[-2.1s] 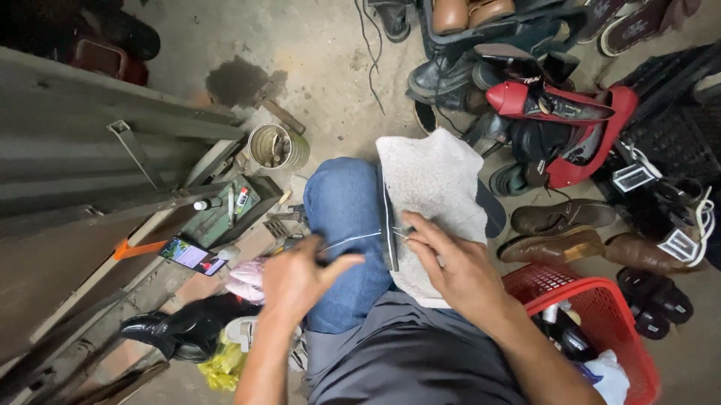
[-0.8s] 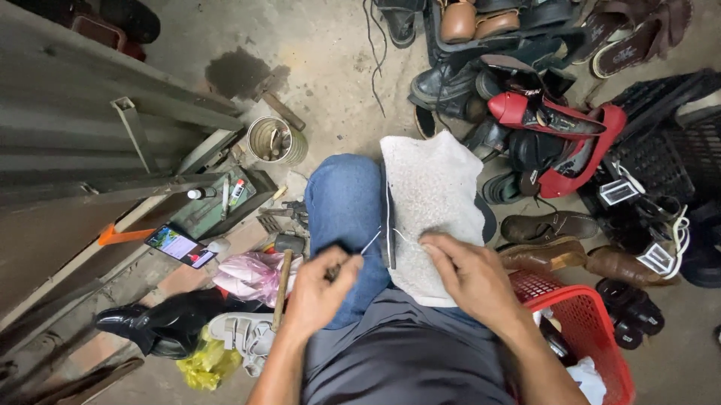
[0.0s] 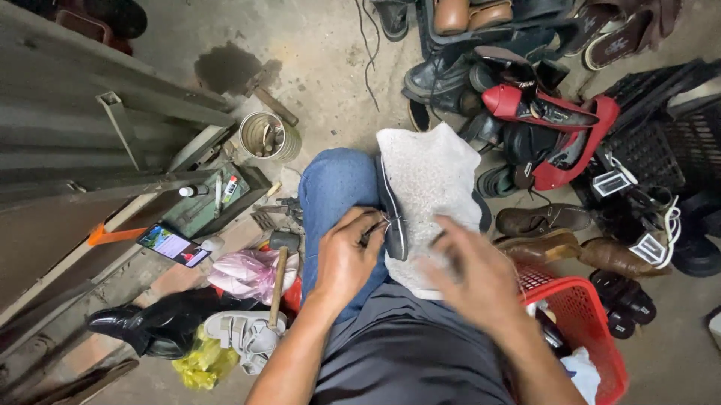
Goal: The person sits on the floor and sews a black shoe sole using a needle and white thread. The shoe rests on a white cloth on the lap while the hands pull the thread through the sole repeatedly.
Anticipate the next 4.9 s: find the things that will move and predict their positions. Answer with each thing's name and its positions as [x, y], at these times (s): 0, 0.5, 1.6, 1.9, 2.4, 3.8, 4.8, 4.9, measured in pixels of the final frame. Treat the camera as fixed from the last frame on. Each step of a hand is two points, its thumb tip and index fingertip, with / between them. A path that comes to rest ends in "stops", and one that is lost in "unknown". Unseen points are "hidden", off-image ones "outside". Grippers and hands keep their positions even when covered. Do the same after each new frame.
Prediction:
black shoe sole: [391, 214] [403, 203] [404, 201] [405, 200] [406, 204] [401, 211] [422, 206] [422, 205]
sewing awl with dark handle: [366, 235] [376, 234] [394, 228] [392, 235] [366, 251] [376, 252] [421, 233] [427, 237]
white thread: [383, 224] [407, 213] [414, 209] [414, 211] [406, 225] [395, 226] [395, 227] [420, 216]
left hand: [380, 232]/[381, 219] [395, 226]/[401, 217] [420, 223]/[414, 217] [415, 226]/[406, 233] [396, 259]/[391, 264] [393, 241]/[400, 227] [431, 251]/[437, 221] [436, 250]/[445, 225]
right hand: [426, 264]/[439, 217] [428, 241]/[444, 249] [431, 240]/[448, 251] [432, 239]/[449, 250] [423, 244]/[446, 251] [471, 234]/[465, 273] [467, 247]/[467, 242] [466, 248]/[466, 247]

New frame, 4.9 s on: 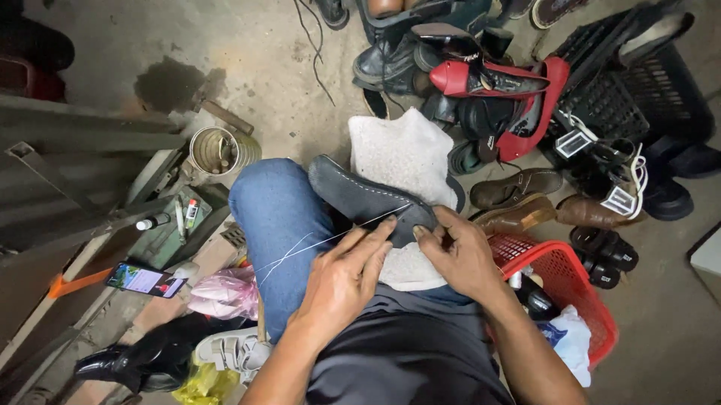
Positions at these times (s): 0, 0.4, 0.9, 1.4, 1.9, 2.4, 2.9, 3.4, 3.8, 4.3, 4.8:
black shoe sole: [372, 201] [371, 201] [362, 208] [347, 207] [349, 207] [344, 211] [344, 211] [344, 211] [344, 211] [338, 213] [346, 208]
sewing awl with dark handle: [373, 237] [378, 236] [336, 245] [326, 235] [329, 231] [327, 223] [331, 226] [257, 274] [280, 274] [302, 274] [318, 236]
white thread: [338, 235] [338, 235] [338, 235] [338, 235] [338, 235] [353, 215] [360, 216] [310, 241] [317, 236] [328, 239] [340, 220]
left hand: [384, 249]/[390, 222] [386, 247]/[394, 222] [341, 251]/[359, 237] [321, 239]/[345, 231] [330, 236]/[350, 227] [329, 229]/[335, 226] [337, 230]/[338, 225] [290, 268]/[256, 286] [305, 260]/[299, 281] [329, 267]/[329, 281] [333, 229]/[326, 223]
right hand: [421, 238]/[422, 235] [421, 238]/[424, 237] [377, 242]/[389, 240] [358, 243]/[369, 233] [357, 242]/[366, 231] [366, 223]/[362, 210] [371, 220]/[360, 205] [377, 229]/[364, 211] [406, 264]/[392, 269] [349, 259]/[380, 243] [366, 251]/[382, 250]

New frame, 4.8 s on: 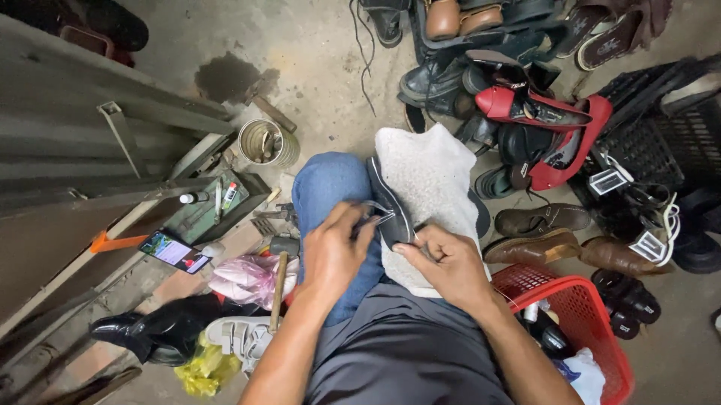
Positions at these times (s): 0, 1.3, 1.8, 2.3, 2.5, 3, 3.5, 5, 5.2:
black shoe sole: [390, 206] [374, 208] [374, 208] [381, 208] [387, 208] [392, 205] [412, 202] [395, 207] [394, 206]
sewing awl with dark handle: [359, 228] [247, 266] [336, 253] [351, 256] [358, 255] [372, 253] [408, 231] [376, 231] [378, 229]
white thread: [383, 216] [345, 235] [363, 220] [377, 226] [406, 224] [323, 255] [334, 245] [404, 216] [404, 216]
left hand: [375, 224]/[369, 217] [256, 263]/[251, 247] [356, 245]/[362, 233] [367, 249]/[381, 230] [375, 248]/[388, 230] [388, 250]/[402, 232] [415, 241]/[423, 217] [373, 237]/[396, 230] [373, 234]/[398, 227]
right hand: [402, 251]/[417, 252] [525, 181]/[527, 174] [404, 228]/[399, 201] [497, 231]/[487, 266] [427, 249]/[420, 214] [404, 249]/[433, 266] [453, 227]/[455, 243] [398, 237]/[422, 247] [400, 239]/[421, 246]

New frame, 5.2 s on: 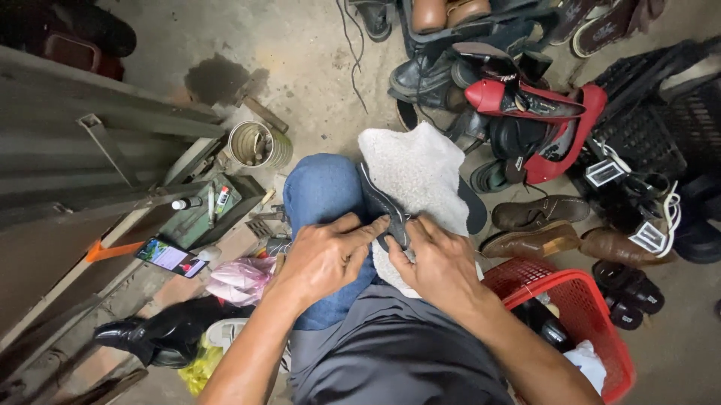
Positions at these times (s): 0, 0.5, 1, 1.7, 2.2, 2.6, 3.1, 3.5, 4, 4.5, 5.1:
black shoe sole: [383, 208] [371, 215] stops
sewing awl with dark handle: [366, 233] [352, 229] [355, 227] [288, 256] [294, 261] [328, 248] [332, 257] [341, 242] [234, 311] [225, 320] [344, 257]
white thread: [393, 218] [377, 220] [384, 220] [343, 233] [336, 230] [352, 226] [363, 228] [364, 227] [330, 253] [341, 248] [366, 230]
left hand: [362, 238]/[387, 230] [358, 236]/[364, 217] [355, 234]/[357, 232] [323, 254]/[284, 258] [320, 252]/[315, 257] [350, 242]/[342, 213] [363, 253]/[349, 262] [347, 236]/[360, 234] [252, 308]/[257, 300] [234, 323]/[221, 311] [358, 243]/[369, 229]
right hand: [389, 242]/[411, 249] [424, 218]/[426, 219] [414, 245]/[405, 245] [400, 233]/[392, 203] [428, 284]/[417, 285] [370, 259]/[388, 214] [374, 251]/[403, 256] [378, 249]/[408, 260] [388, 263]/[397, 245] [419, 224]/[423, 196] [441, 222]/[442, 261]

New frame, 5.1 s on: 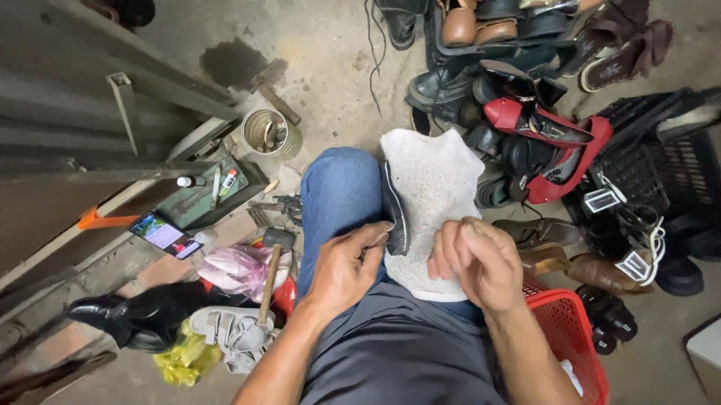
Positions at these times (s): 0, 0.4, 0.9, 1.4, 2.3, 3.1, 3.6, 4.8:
black shoe sole: [393, 210] [398, 209] [416, 206] [421, 208] [400, 208] [391, 212] stops
sewing awl with dark handle: [364, 253] [376, 254] [410, 235] [434, 236] [387, 224] [381, 219] [382, 221] [336, 247]
white thread: [390, 228] [321, 261] [341, 253] [388, 236] [388, 236] [410, 214] [409, 223] [371, 229]
left hand: [380, 240]/[391, 228] [395, 242]/[406, 231] [414, 248]/[426, 226] [430, 256]/[446, 230] [384, 227]/[405, 226] [385, 222]/[374, 234] [387, 222]/[373, 236] [366, 251]/[342, 254]
right hand: [469, 226]/[466, 265] [405, 251]/[429, 257] [456, 242]/[466, 255] [462, 241]/[462, 242] [401, 239]/[418, 242] [448, 247]/[436, 247] [420, 241]/[410, 235] [431, 250]/[409, 244]

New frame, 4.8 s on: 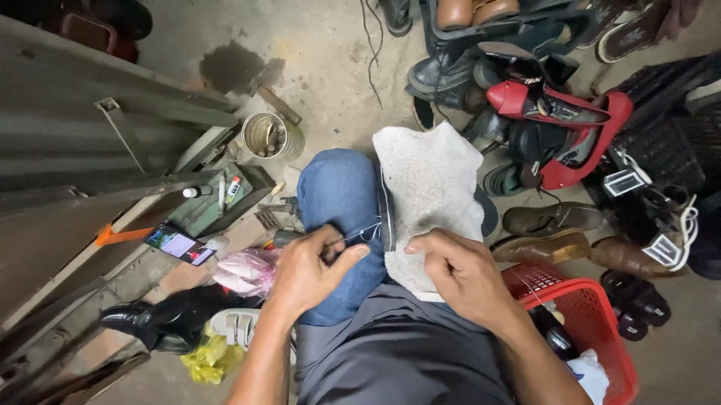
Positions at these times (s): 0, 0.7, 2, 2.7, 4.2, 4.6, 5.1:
black shoe sole: [385, 211] [391, 208] [384, 209] [392, 207] [425, 203] [421, 202] [398, 207]
sewing awl with dark handle: [332, 249] [364, 258] [223, 309] [357, 248] [437, 223] [432, 223] [379, 218]
white thread: [365, 231] [389, 230] [347, 234] [380, 227] [408, 214] stops
left hand: [363, 252]/[340, 255] [390, 256]/[385, 268] [231, 310]/[224, 304] [378, 240]/[388, 230] [442, 238]/[459, 219] [435, 236]/[454, 217] [373, 224]/[395, 219]
right hand: [426, 250]/[405, 244] [400, 248]/[406, 193] [453, 215]/[459, 186] [405, 237]/[413, 197] [457, 222]/[464, 238] [453, 221]/[461, 235] [394, 226]/[417, 237]

